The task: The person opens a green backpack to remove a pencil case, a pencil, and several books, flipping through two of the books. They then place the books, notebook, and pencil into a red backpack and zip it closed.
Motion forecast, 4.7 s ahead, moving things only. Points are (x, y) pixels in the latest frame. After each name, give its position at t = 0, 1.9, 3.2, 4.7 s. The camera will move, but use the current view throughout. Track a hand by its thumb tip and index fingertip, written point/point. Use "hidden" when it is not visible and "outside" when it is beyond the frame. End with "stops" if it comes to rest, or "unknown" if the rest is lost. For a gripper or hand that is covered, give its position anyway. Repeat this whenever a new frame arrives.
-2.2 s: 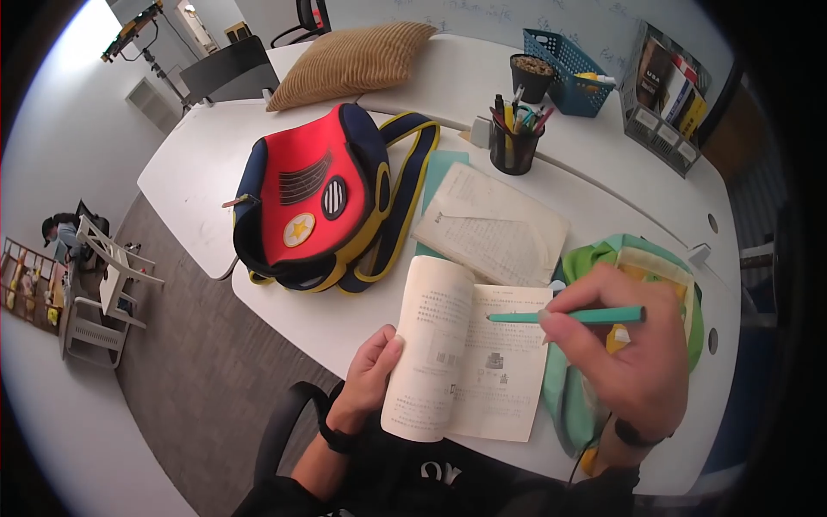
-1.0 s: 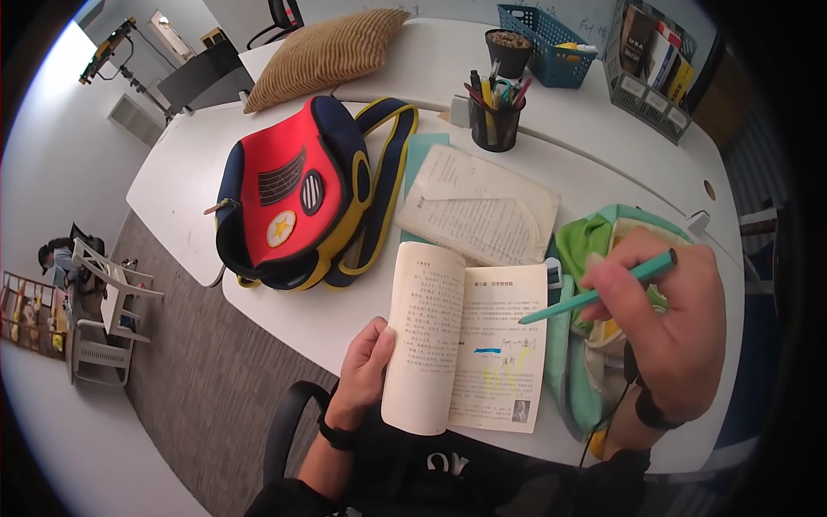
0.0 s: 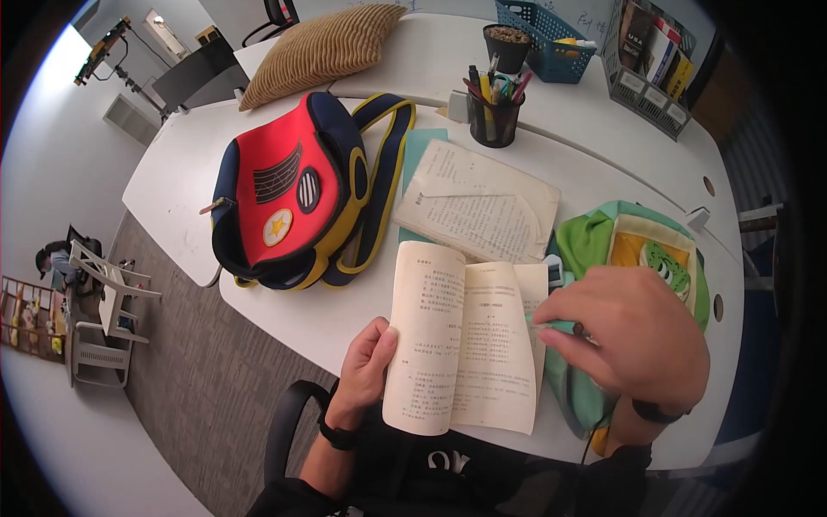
teal pen: (558, 328) (541, 313) (538, 307) (545, 278)
right hand: (553, 339)/(555, 325) (538, 327)/(553, 314) (533, 323)/(537, 310) (545, 283)/(543, 278)

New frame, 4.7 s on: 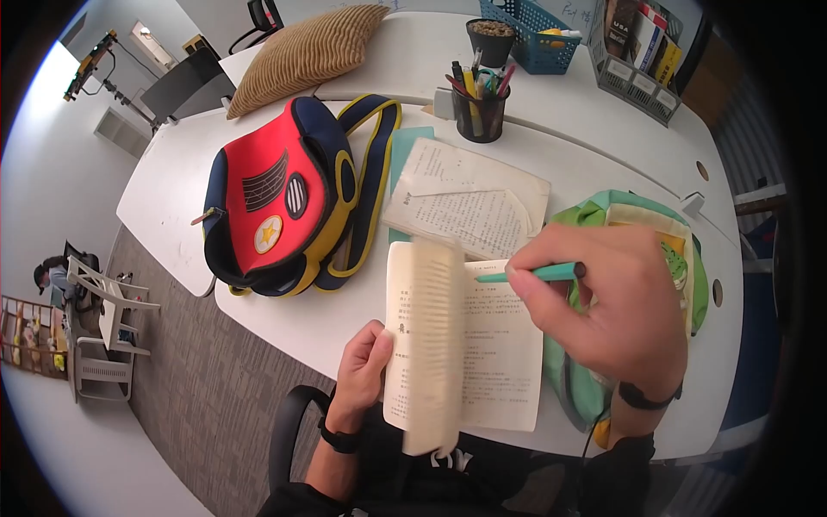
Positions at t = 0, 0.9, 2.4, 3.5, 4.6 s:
teal pen: (532, 274) (482, 316) (477, 309) (523, 277) (548, 300)
right hand: (532, 280)/(530, 274) (485, 333)/(486, 319) (473, 323)/(478, 309) (520, 292)/(522, 284) (540, 310)/(531, 299)

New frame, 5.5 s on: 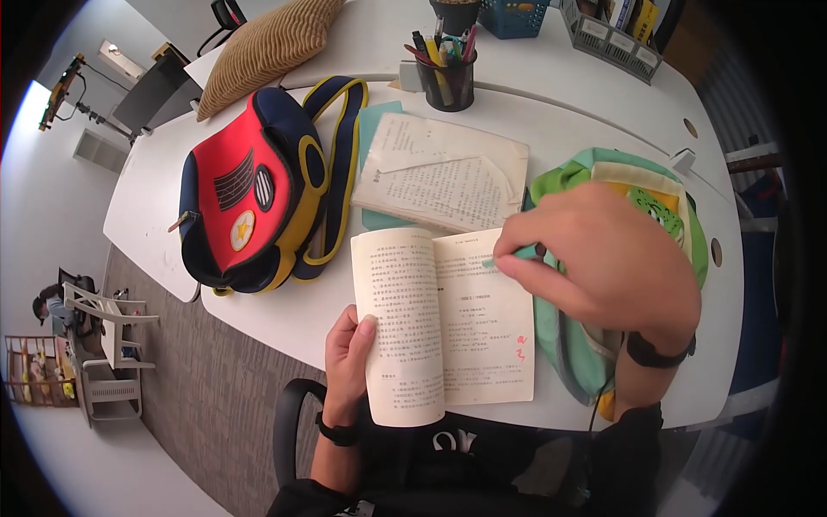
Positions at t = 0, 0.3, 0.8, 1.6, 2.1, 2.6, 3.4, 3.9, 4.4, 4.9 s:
teal pen: (519, 255) (519, 245) (537, 218) (546, 188) (504, 244) (486, 271) (470, 272) (493, 235) (485, 213) (480, 164)
printed paperback book: (443, 323) (443, 324) (432, 316) (421, 314) (422, 314) (418, 315) (420, 316) (422, 314) (415, 320) (460, 325)
left hand: (365, 316)/(374, 330) (365, 318)/(374, 330) (459, 415)/(452, 364) (429, 394)/(413, 382) (337, 361)/(337, 353) (335, 356)/(335, 361) (339, 353)/(338, 360) (341, 352)/(340, 357) (314, 371)/(308, 381) (432, 414)/(409, 356)
right hand: (515, 263)/(519, 255) (519, 252)/(523, 246) (539, 230)/(536, 219) (549, 194)/(537, 188) (513, 247)/(509, 237) (504, 272)/(522, 273) (504, 274)/(516, 272) (506, 241)/(511, 234) (509, 234)/(503, 222) (506, 211)/(502, 204)

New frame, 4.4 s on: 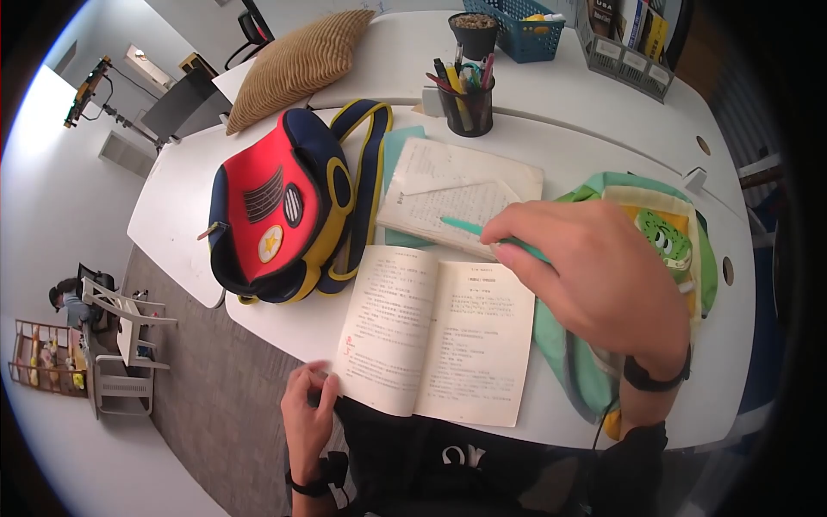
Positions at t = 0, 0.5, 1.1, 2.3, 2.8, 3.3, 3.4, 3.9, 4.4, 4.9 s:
teal pen: (494, 237) (489, 193) (507, 173) hidden hidden hidden hidden (680, 368) (685, 355) (695, 358)
printed paperback book: (432, 336) (474, 342) (483, 346) (425, 158) stops
green backpack: (614, 284) (614, 284) (614, 284) (614, 284) (625, 277) (631, 275) (631, 277) (637, 292) (630, 290) (618, 283)
left hand: (332, 379)/(325, 389) (442, 424)/(423, 368) (442, 430)/(458, 398) (585, 382)/(617, 349) (619, 342)/(650, 327) (614, 331)/(639, 316) (609, 327)/(635, 312) (594, 284)/(614, 241) (570, 271)/(582, 193) (560, 283)/(575, 187)
right hand: (515, 256)/(511, 245) (510, 236)/(508, 229) (531, 219)/(524, 208) unknown

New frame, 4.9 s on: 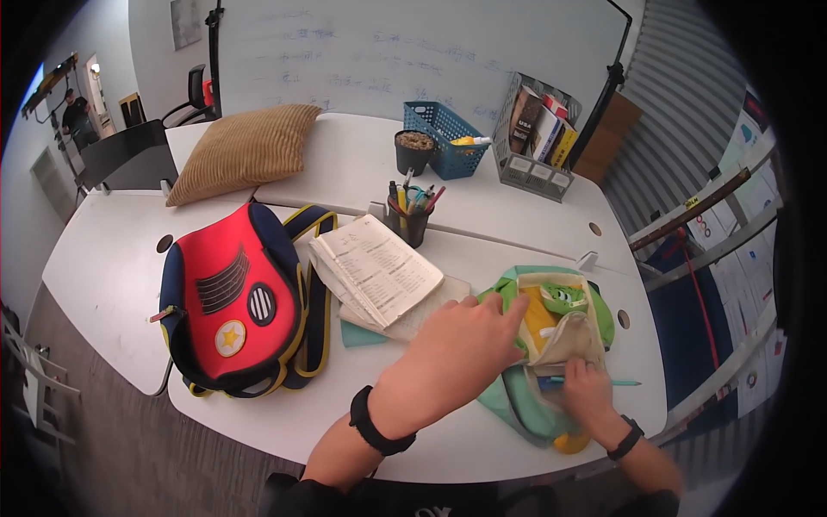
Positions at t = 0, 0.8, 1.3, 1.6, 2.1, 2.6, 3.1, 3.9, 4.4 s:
teal pen: (607, 383) (659, 364) (620, 423) (621, 428) (628, 401) (615, 341) (573, 236) (584, 270) (600, 261)
green backpack: (543, 349) (573, 360) (545, 363) (547, 364) (551, 361) (574, 374) stops
purple lined notebook: (549, 381) (548, 403) (547, 418) (548, 417) (550, 400) (637, 353) (495, 287) (472, 233) (486, 225)
left hand: (513, 355)/(519, 298) (519, 374)/(533, 302) (506, 364)/(517, 293) (509, 365)/(522, 295) (516, 373)/(529, 303) (568, 409)/(589, 320) (491, 295)/(462, 302) (424, 211)/(422, 219) (405, 193)/(418, 203)
right hand: (573, 381)/(575, 364) (654, 360)/(653, 348) (570, 442)/(569, 416) (565, 453)/(573, 407) (593, 411)/(586, 389) (694, 311)/(689, 304) (546, 218)/(549, 197) (543, 264)/(531, 232) (563, 249)/(550, 222)

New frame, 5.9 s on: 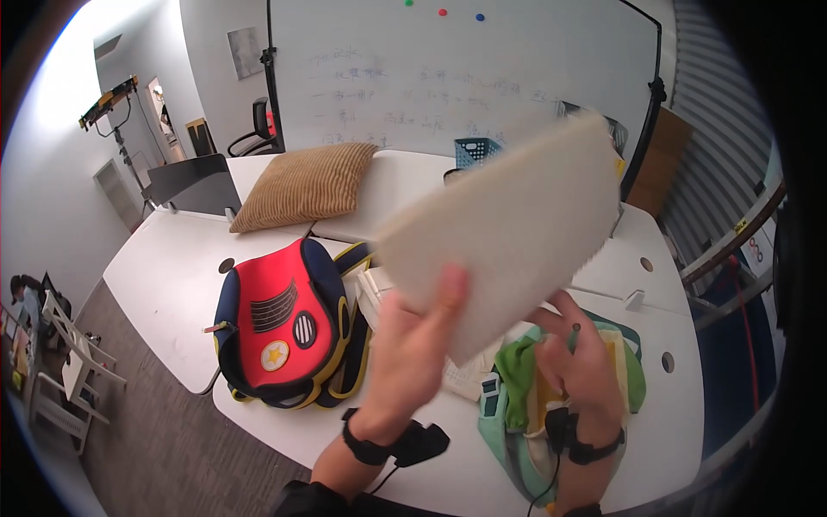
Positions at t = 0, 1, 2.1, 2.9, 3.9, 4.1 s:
purple lined notebook: (501, 235) (549, 285) (506, 327) (517, 310) stops
left hand: (452, 268)/(465, 255) (479, 333)/(484, 316) (479, 326)/(498, 330) (480, 303)/(470, 311) (473, 302)/(466, 307) (474, 300)/(466, 309)
right hand: (534, 331)/(534, 288) (602, 306)/(602, 268) (567, 308)/(542, 312) (578, 315)/(612, 258) (567, 337)/(588, 276) (572, 360)/(590, 278)

